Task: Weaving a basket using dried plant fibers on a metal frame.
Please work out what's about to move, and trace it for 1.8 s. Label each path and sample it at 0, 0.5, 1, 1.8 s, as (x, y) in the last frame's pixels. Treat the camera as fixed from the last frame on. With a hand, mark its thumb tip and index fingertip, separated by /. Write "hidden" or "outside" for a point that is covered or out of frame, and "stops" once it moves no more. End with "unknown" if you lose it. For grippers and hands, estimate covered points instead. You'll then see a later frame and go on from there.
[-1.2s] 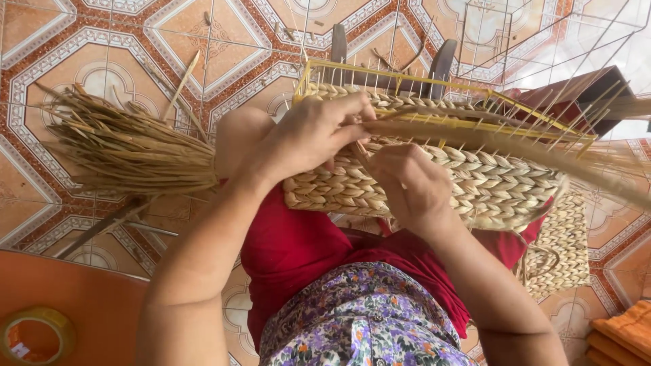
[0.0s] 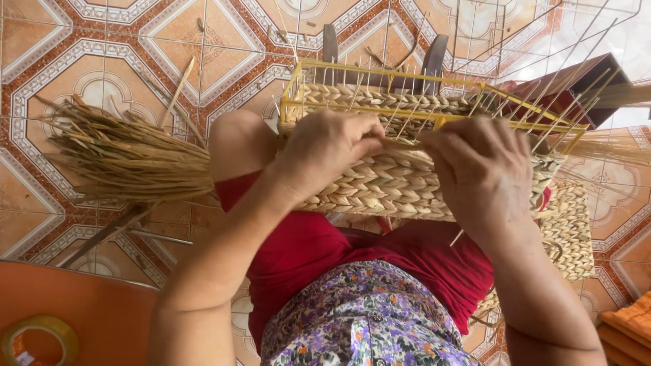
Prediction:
dried fiber weaving strand: (417, 147) (450, 131) (431, 147) (430, 147)
dried fiber weaving strand: hidden (414, 162) (430, 193) (439, 192)
left hand: (382, 138)/(375, 136) (370, 123)/(367, 121) (387, 134)/(391, 129) (378, 131)/(372, 110)
right hand: (421, 152)/(423, 140) (406, 131)/(402, 124) (437, 161)/(447, 141) (500, 197)/(496, 182)

